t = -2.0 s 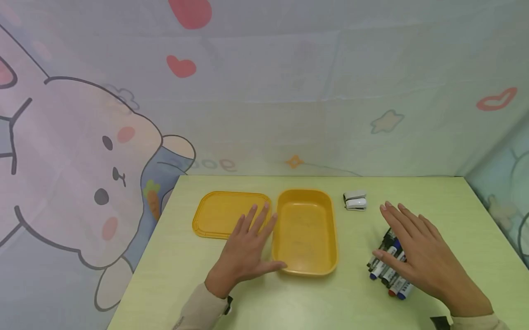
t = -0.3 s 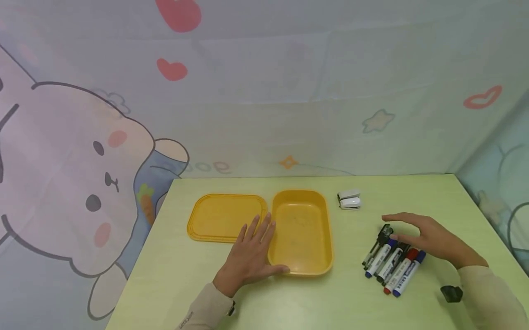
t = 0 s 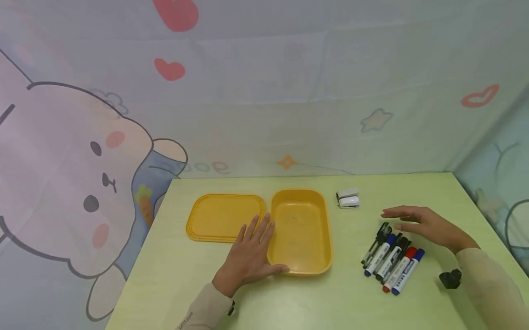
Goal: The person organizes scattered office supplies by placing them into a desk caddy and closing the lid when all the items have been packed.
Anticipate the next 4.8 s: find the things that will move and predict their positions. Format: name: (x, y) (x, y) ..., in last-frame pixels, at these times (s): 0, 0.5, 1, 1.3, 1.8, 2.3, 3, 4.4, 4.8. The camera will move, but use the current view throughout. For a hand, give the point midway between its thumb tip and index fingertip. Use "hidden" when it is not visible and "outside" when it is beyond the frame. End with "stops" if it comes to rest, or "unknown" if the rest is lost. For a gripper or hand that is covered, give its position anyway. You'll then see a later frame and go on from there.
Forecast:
black gel pen with clear barrel: (374, 243) (374, 243) (371, 241) (368, 235) (371, 233) (370, 223) (371, 219) (353, 216) (341, 218)
right hand: (380, 215) (376, 214) (373, 217) (373, 219) (378, 221) (384, 210) (384, 207) (365, 197) (353, 196)

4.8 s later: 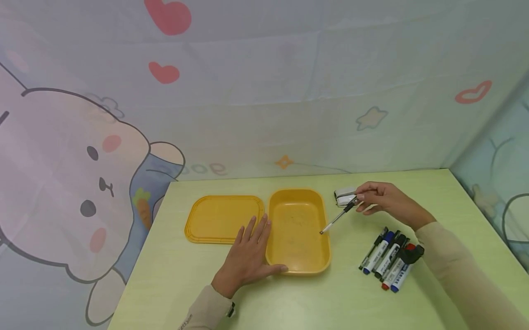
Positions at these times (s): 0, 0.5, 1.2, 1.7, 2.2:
black gel pen with clear barrel: (339, 216) (326, 220) (309, 227) (297, 229) (289, 234)
right hand: (350, 194) (336, 195) (312, 198) (299, 199) (289, 204)

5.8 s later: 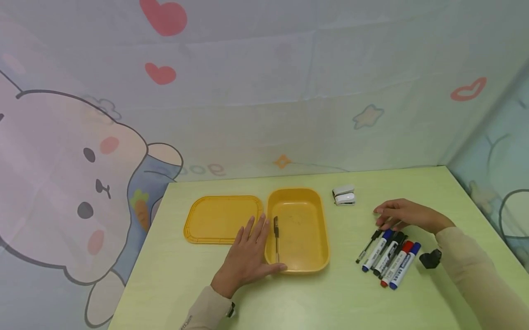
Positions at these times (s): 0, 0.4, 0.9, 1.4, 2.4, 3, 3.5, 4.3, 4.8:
black gel pen with clear barrel: (369, 245) (361, 229) (366, 228) (370, 222) (367, 222) (366, 219) (370, 215) (371, 214) (371, 211)
right hand: (368, 210) (371, 208) (377, 207) (383, 207) (378, 213) (379, 213) (383, 209) (382, 202) (382, 199)

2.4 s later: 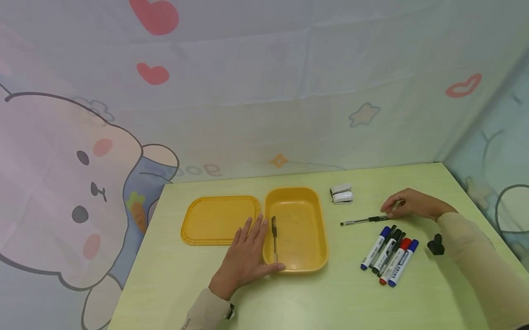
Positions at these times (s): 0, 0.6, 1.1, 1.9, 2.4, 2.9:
black gel pen with clear barrel: (365, 220) (364, 217) (368, 213) (369, 211) (369, 209) (365, 207)
right hand: (375, 210) (377, 210) (380, 206) (379, 199) (380, 197) (377, 194)

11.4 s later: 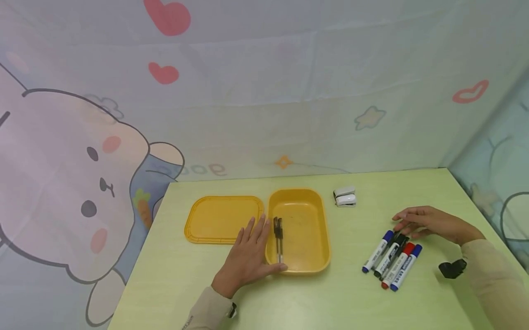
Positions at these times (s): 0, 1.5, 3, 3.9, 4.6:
black gel pen with clear barrel: (387, 251) (395, 245) (389, 241) (396, 237) (399, 234)
white marker with blue cap: (378, 251) (378, 251) (370, 243) stops
right hand: (388, 215) (399, 220) (403, 229) (407, 220) (409, 217)

